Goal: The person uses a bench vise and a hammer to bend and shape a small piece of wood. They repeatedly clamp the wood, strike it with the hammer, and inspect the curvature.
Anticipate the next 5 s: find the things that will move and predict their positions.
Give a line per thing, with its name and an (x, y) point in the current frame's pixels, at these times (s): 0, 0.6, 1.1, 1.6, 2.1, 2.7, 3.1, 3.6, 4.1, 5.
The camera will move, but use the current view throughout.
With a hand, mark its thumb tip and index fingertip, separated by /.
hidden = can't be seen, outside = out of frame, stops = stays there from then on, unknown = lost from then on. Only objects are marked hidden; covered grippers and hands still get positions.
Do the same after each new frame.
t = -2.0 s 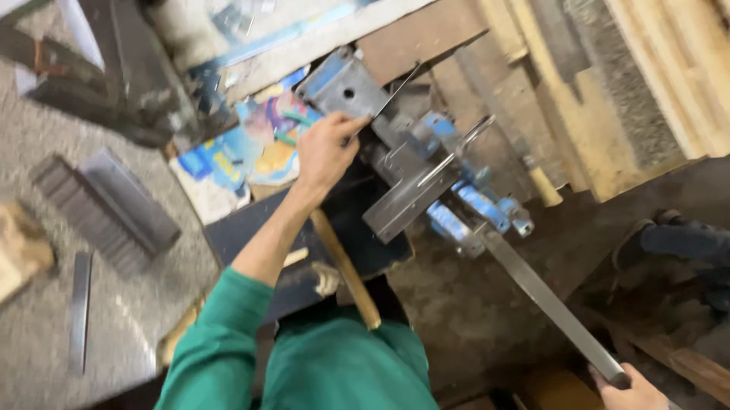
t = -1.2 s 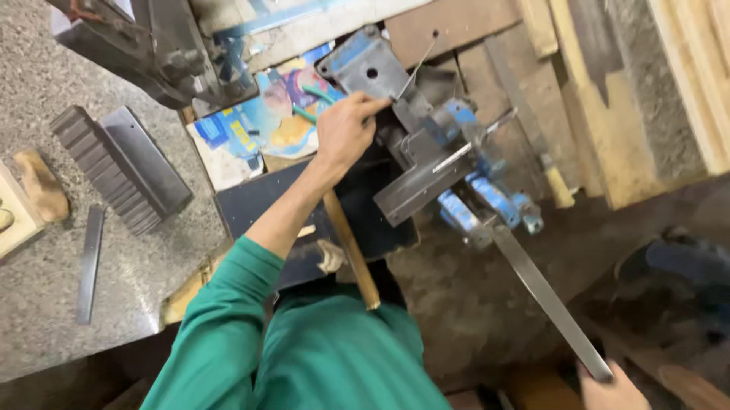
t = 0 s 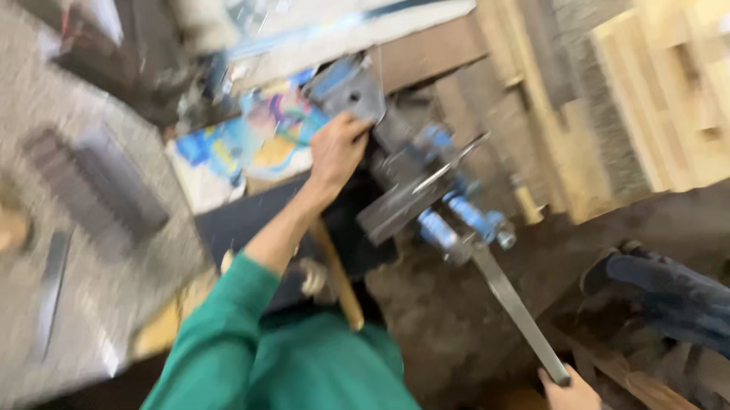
bent blue steel strip: (381, 112) (367, 170) (193, 302) (163, 336) (158, 338) (153, 318) (171, 319) (185, 309) (211, 282) (217, 277)
curved wooden template: (257, 255) (257, 255) (257, 255) (242, 280) (235, 283) (179, 310) (176, 312) (181, 308) (243, 267) (231, 274)
wooden-handled hammer: (332, 260) (332, 260) (332, 260) (332, 260) (332, 260) (332, 260) (332, 260) (332, 260) (332, 260) (320, 238)
long steel lever of the bending vise: (519, 313) (492, 334) stops
left hand: (366, 137)/(369, 129) (355, 206)/(348, 187) (187, 295)/(183, 269) (140, 317)/(132, 279) (131, 311)/(122, 274) (137, 318)/(130, 272) (158, 312)/(149, 267) (179, 302)/(162, 259) (208, 276)/(210, 271) (202, 292)/(210, 284)
right hand: (538, 368)/(554, 367) (467, 307)/(478, 294) (222, 329)/(211, 325) (258, 288)/(252, 272) (221, 272)/(223, 239) (214, 315)/(214, 296) (207, 323)/(205, 309) (209, 321)/(210, 308) (256, 277)/(260, 259) (310, 268)/(316, 239)

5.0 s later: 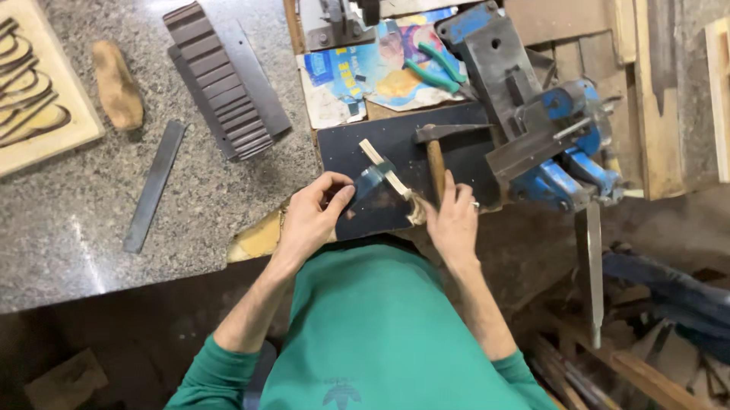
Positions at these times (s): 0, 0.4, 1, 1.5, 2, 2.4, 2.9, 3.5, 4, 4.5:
bent blue steel strip: (365, 184) (388, 165) (563, 241) (552, 242) (553, 238) (554, 238) (547, 241) (390, 183) (317, 201) (318, 184)
curved wooden template: (391, 179) (391, 179) (391, 179) (391, 179) (391, 179) (391, 179) (391, 179) (391, 179) (391, 179) (316, 166)
wooden-handled hammer: (437, 173) (489, 225) (559, 323) (568, 280) (571, 296) (574, 294) (567, 290) (466, 234) (399, 174) (409, 179)
left hand: (351, 196)/(353, 191) (381, 180)/(382, 171) (561, 245)/(556, 237) (548, 249)/(542, 241) (547, 247)/(540, 238) (545, 245)/(539, 235) (542, 243)/(539, 234) (365, 185)/(374, 177) (306, 194)/(314, 184) (307, 159)/(302, 132)
right hand: (427, 199)/(443, 171) (472, 245)/(484, 222) (544, 325)/(556, 317) (553, 293)/(594, 282) (545, 295)/(583, 285) (546, 295)/(583, 286) (548, 288)/(580, 271) (452, 258)/(471, 215) (382, 191)/(386, 169) (335, 187)/(335, 172)

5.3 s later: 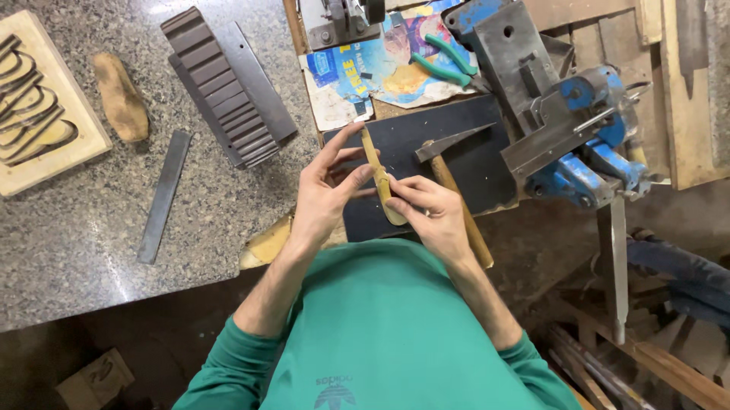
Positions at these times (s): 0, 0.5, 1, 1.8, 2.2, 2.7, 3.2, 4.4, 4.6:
bent blue steel strip: (375, 188) (390, 195) (392, 204) (398, 194) (402, 190) (384, 169) (464, 108) (520, 47) (524, 50)
curved wooden template: (381, 179) (398, 183) (399, 188) (412, 187) (416, 182) (413, 173) (416, 180) stops
long steel lever of the bending vise: (616, 268) (616, 268) (616, 268) (616, 268) (616, 268) (616, 268) (616, 268) (569, 271) (577, 271)
left hand: (368, 167)/(358, 124) (395, 202)/(363, 129) (398, 216)/(370, 144) (394, 217)/(401, 184) (396, 226)/(400, 187) (387, 193)/(390, 181) (453, 134)/(452, 119) (492, 59)/(511, 49) (488, 62)/(512, 49)
right hand: (388, 202)/(385, 179) (404, 216)/(404, 185) (406, 221)/(407, 188) (407, 220)/(414, 182) (410, 214)/(420, 175) (407, 189)/(414, 168) (587, 252)/(613, 245) (600, 316)/(615, 314) (604, 316)/(620, 317)

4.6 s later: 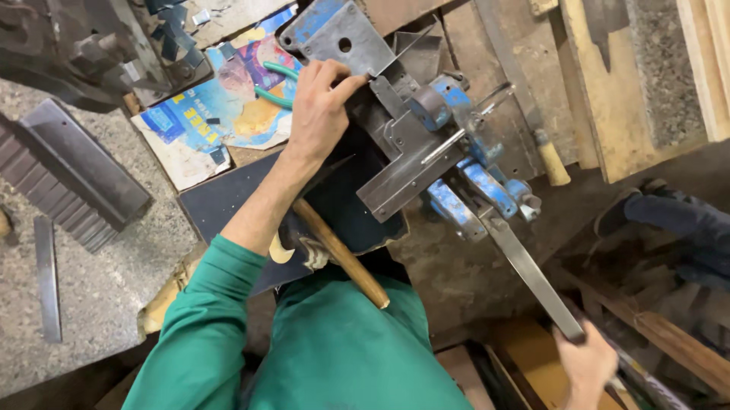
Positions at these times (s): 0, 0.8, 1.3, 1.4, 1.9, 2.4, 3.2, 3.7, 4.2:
bent blue steel strip: (378, 73) (350, 83) (255, 234) (235, 247) (167, 258) (177, 285) (180, 309) (194, 308) (182, 306)
curved wooden template: (277, 246) (277, 246) (277, 246) (277, 246) (275, 226) (264, 225) (179, 290) (183, 291) (179, 298)
long steel lever of the bending vise: (532, 273) (526, 269) (512, 319) stops
left hand: (340, 94)/(360, 76) (328, 116)/(332, 101) (260, 260)/(265, 238) (231, 256)/(238, 220) (152, 250)/(146, 209) (161, 272)/(156, 217) (167, 315)/(153, 247) (176, 309)/(178, 248) (187, 319)/(186, 267)
right hand: (555, 325)/(574, 323) (530, 308)/(556, 302) (265, 285)/(258, 269) (253, 294)/(238, 289) (281, 253)/(296, 231) (260, 258)/(275, 236) (201, 325)/(193, 307) (212, 342)/(182, 312) (213, 347)/(197, 318)

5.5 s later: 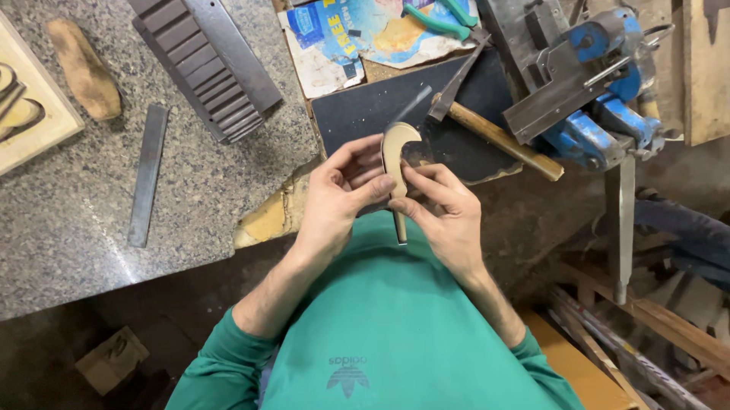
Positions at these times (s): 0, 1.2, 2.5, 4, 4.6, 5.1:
bent blue steel strip: (383, 148) (388, 146) (523, 1) (508, 13) outside (608, 34)
curved wooden template: (395, 177) (403, 171) (419, 149) stops
long steel lever of the bending vise: (623, 228) (623, 228) (605, 248) (587, 244) (588, 231) (632, 240)
left hand: (390, 180)/(383, 138) (393, 171)/(391, 151) (501, 13)/outside (476, 11)/(514, 5) (494, 9)/outside (588, 69)/(602, 39)
right hand: (394, 203)/(400, 167) (395, 206)/(407, 171) (634, 303)/(650, 306) (602, 289)/(616, 287) (595, 279)/(609, 275) (588, 205)/(616, 185)

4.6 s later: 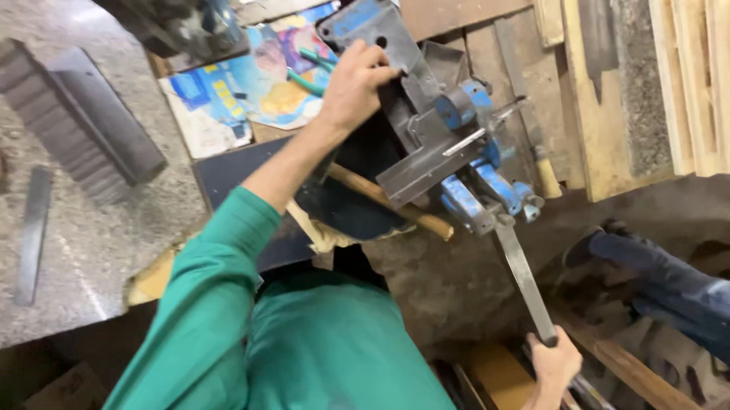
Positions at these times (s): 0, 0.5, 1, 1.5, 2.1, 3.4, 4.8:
bent blue steel strip: (401, 73) (397, 147) (238, 211) (198, 220) (185, 230) (300, 179) (388, 83)
curved wooden template: (303, 221) (303, 221) (302, 222) (283, 216) (242, 243) (302, 238) (302, 238)
long steel lever of the bending vise: (525, 282) (534, 308) (534, 308) (534, 308) (534, 308) (534, 308) (514, 288)
left hand: (372, 85)/(393, 75) (390, 176)/(392, 152) (249, 241)/(235, 202) (200, 250)/(196, 202) (195, 264)/(187, 212) (288, 201)/(287, 183) (367, 90)/(387, 82)
right hand: (533, 333)/(549, 329) (465, 282)/(487, 264) (292, 262)/(296, 248) (259, 251)/(260, 225) (223, 299)/(221, 254) (426, 267)/(444, 256) (540, 342)/(556, 338)

